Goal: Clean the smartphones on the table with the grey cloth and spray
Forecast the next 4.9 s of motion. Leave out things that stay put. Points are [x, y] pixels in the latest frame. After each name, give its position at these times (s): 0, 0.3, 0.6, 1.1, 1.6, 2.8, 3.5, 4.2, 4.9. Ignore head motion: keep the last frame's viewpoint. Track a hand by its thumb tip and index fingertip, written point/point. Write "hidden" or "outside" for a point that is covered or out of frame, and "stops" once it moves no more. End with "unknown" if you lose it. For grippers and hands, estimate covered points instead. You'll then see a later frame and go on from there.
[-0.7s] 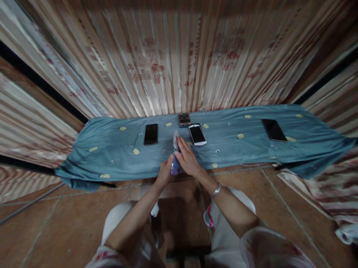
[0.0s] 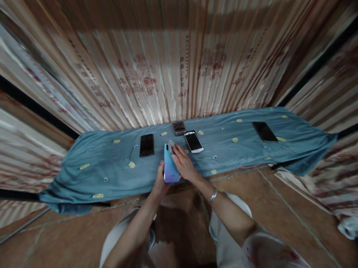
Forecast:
blue-purple gradient smartphone: [170, 165] [163, 164] [158, 163] [151, 163] [152, 161] [158, 158] [167, 167] [171, 164] [166, 163]
grey cloth: [171, 146] [167, 148] [161, 152] [158, 164] [162, 169] [157, 170] [165, 155] [176, 148] [173, 157]
left hand: [165, 161]/[172, 159] [157, 162]/[165, 159] [151, 163]/[160, 158] [144, 163]/[154, 158] [145, 161]/[156, 159] [154, 161]/[159, 163] [164, 164]/[169, 163] [171, 165]/[173, 168] [160, 162]/[169, 165]
right hand: [173, 155]/[171, 146] [167, 157]/[167, 146] [162, 161]/[161, 152] [166, 170]/[156, 163] [168, 173]/[159, 167] [162, 177]/[153, 165] [169, 164]/[163, 151] [177, 155]/[173, 145] [171, 157]/[170, 158]

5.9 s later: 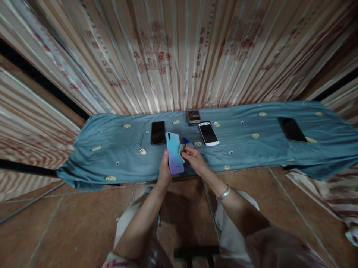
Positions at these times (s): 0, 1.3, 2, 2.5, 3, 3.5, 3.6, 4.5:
blue-purple gradient smartphone: [175, 153] [169, 151] [169, 149] [173, 148] [172, 148] [169, 150] [172, 152] [183, 165]
grey cloth: [182, 153] [175, 175] [176, 174] [180, 171] [186, 170] [190, 156] [190, 151] [184, 143]
left hand: [166, 150]/[175, 151] [169, 148]/[160, 142] [173, 149]/[161, 141] [169, 147]/[160, 142] [164, 145]/[173, 147] [159, 145]/[175, 146] [161, 146]/[177, 148] [179, 155]/[185, 154]
right hand: [179, 153]/[177, 150] [173, 168]/[174, 173] [174, 171]/[180, 175] [180, 166]/[182, 170] [183, 162]/[182, 165] [188, 155]/[188, 159] [191, 154]/[186, 149] [183, 159]/[181, 144]

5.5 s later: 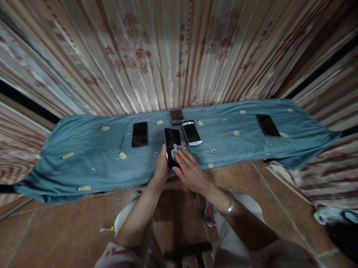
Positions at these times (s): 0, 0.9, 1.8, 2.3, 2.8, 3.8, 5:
blue-purple gradient smartphone: [173, 147] [185, 138] [193, 133] stops
grey cloth: [177, 152] [202, 164] [204, 152] [203, 153] [202, 154] [190, 157] [149, 165]
left hand: [165, 143]/[175, 146] [176, 133]/[183, 135] [185, 134]/[190, 131] [187, 136]/[187, 134] [189, 136]/[188, 132] [185, 149]/[182, 141] [146, 160]/[145, 154]
right hand: [174, 168]/[173, 153] [199, 152]/[198, 151] [200, 140]/[200, 144] [201, 138]/[201, 146] [199, 140]/[202, 149] [190, 147]/[189, 148] [144, 159]/[147, 157]

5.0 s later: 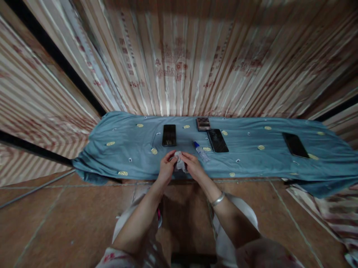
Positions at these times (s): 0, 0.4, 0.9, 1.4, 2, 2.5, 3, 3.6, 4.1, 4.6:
grey cloth: [180, 161] [182, 162] [184, 168] [186, 164] [190, 154] [195, 151] [194, 151] [192, 153] [187, 158] [186, 155]
black smartphone in dark green case: [169, 136] [169, 136] [169, 136] [169, 132] [179, 145] [179, 146] [175, 144] stops
left hand: [179, 156]/[176, 152] [175, 151]/[172, 147] [174, 146]/[161, 136] [175, 141]/[165, 130] [172, 147]/[175, 146] [174, 149]/[177, 147] [178, 156]/[173, 142] [190, 150]/[189, 151] [187, 153]/[185, 152] [176, 147]/[186, 151]
right hand: [179, 155]/[178, 154] [184, 155]/[183, 156] [183, 160]/[183, 165] [187, 156]/[184, 160] [195, 148]/[193, 149] [200, 146]/[202, 147] [200, 146]/[201, 146] [198, 147]/[198, 147] [189, 153]/[188, 147] [189, 153]/[189, 147]

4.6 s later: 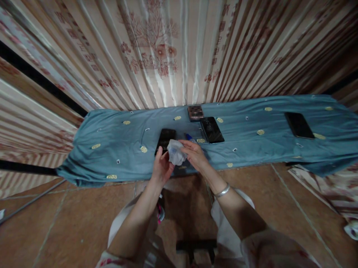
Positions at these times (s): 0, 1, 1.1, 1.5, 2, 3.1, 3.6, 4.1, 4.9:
grey cloth: [176, 152] [172, 152] [172, 151] [173, 152] [174, 152] [176, 152] [179, 153] [180, 153] [186, 144]
small clear spray bottle with blue top: [190, 138] [190, 147] [189, 148] [188, 155] [180, 157] [180, 155] [189, 143] [194, 143] [194, 143]
left hand: [163, 144]/[175, 147] [166, 149]/[169, 147] [166, 149]/[170, 146] [168, 149]/[173, 146] [171, 149]/[175, 146] [172, 149]/[176, 147] [171, 150]/[177, 147] [170, 147]/[179, 147] [176, 152]/[163, 137]
right hand: [178, 149]/[178, 142] [186, 139]/[184, 138] [187, 138]/[182, 139] [188, 145]/[179, 138] [183, 157]/[177, 143] [183, 156]/[178, 145] [194, 147]/[192, 131] [185, 144]/[179, 146] [191, 142]/[192, 141]

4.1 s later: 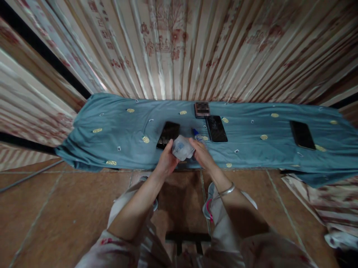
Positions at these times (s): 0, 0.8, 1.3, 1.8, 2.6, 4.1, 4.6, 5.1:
grey cloth: [182, 147] [189, 139] [191, 137] [191, 135] [191, 131] [180, 133] [180, 136] [169, 145]
black smartphone in dark green case: [168, 135] [171, 134] [171, 135] [177, 142] [183, 146] [175, 154] [170, 144] [169, 141]
left hand: [172, 140]/[182, 140] [178, 146]/[166, 130] [172, 147]/[162, 128] [177, 154]/[167, 129] [182, 159]/[178, 137] [173, 145]/[178, 147] [163, 142]/[171, 141] unknown
right hand: [189, 139]/[182, 141] [195, 137]/[196, 137] [197, 136]/[199, 136] unknown

